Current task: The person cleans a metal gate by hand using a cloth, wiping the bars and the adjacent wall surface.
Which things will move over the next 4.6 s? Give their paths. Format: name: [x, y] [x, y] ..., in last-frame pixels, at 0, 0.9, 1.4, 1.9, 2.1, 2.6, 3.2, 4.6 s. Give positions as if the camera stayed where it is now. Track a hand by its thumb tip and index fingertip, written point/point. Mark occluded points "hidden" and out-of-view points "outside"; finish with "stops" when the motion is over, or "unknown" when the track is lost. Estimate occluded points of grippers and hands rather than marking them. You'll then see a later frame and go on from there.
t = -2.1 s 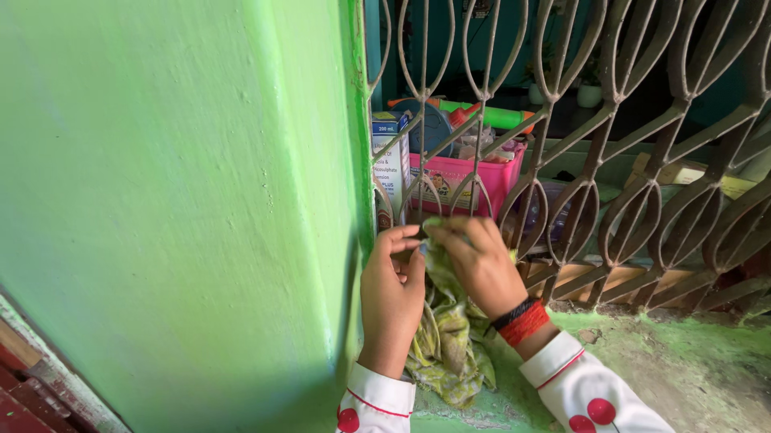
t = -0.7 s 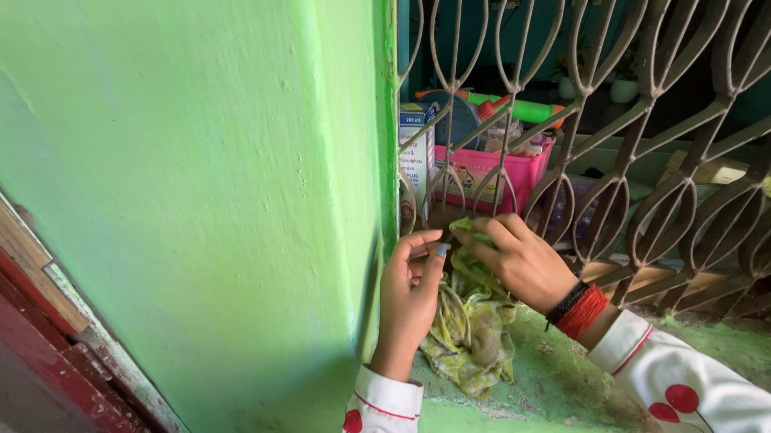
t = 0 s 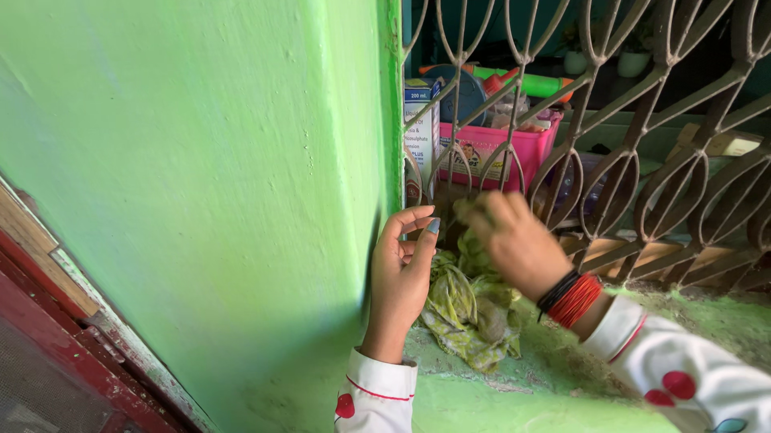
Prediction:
yellow-green patterned cloth: [471, 298] [465, 300] [474, 298] [475, 289] [473, 300] [476, 251] [473, 260] [483, 281]
left hand: [434, 233]/[431, 212] [451, 225]/[438, 201] [456, 235]/[448, 211] [443, 230]/[440, 212] [445, 230]/[442, 215] [447, 236]/[446, 221] [445, 239]/[442, 223] [465, 254]/[460, 234]
right hand: [489, 237]/[462, 201] [475, 238]/[461, 215] [481, 233]/[465, 197] [493, 218]/[467, 182] [482, 241]/[461, 206] [483, 153]/[486, 111] [461, 162]/[469, 146] [468, 181]/[469, 145]

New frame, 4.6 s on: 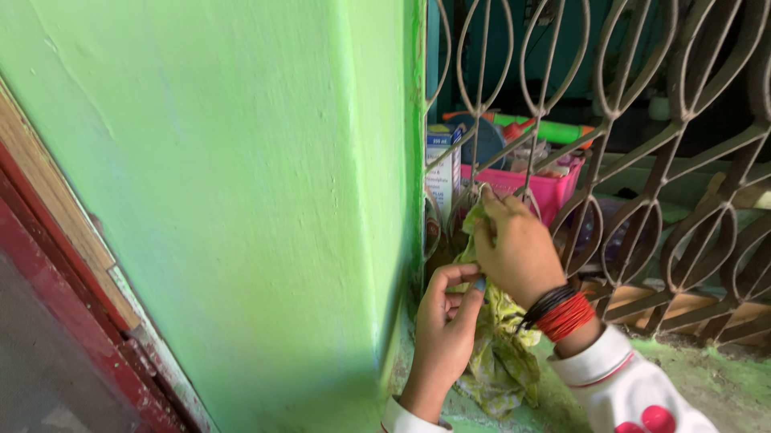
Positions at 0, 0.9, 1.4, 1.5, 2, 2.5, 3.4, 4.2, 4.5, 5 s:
left hand: [479, 293]/[475, 273] [469, 259]/[454, 229] [461, 216]/[456, 186] [459, 216]/[457, 187] [469, 200]/[478, 197] [455, 215]/[459, 204] [460, 204]/[452, 186] [455, 227]/[448, 200] [461, 216]/[463, 190] [458, 211]/[467, 185]
right hand: [483, 222]/[485, 188] [477, 260]/[466, 238] [510, 216]/[560, 166] [510, 221]/[557, 170] [503, 220]/[541, 182] [502, 224]/[539, 192] [503, 226]/[542, 191] stops

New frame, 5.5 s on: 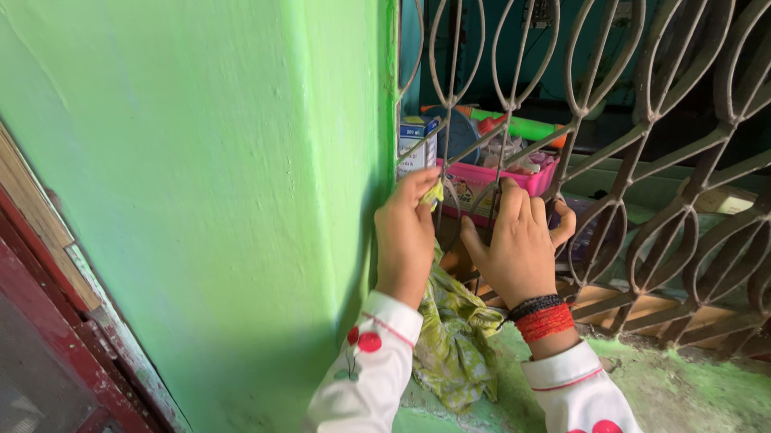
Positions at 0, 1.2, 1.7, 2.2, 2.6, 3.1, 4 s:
left hand: [425, 204]/[431, 175] [416, 220]/[417, 180] [422, 217]/[380, 174] [424, 212]/[389, 168] [433, 203]/[397, 157] [431, 201]/[404, 167] [437, 255]/[399, 220]
right hand: [466, 221]/[508, 181] [466, 219]/[509, 181] [464, 219]/[507, 181] [465, 218]/[509, 181] [466, 218]/[509, 181] [466, 219]/[509, 182] [441, 281]/[446, 247]

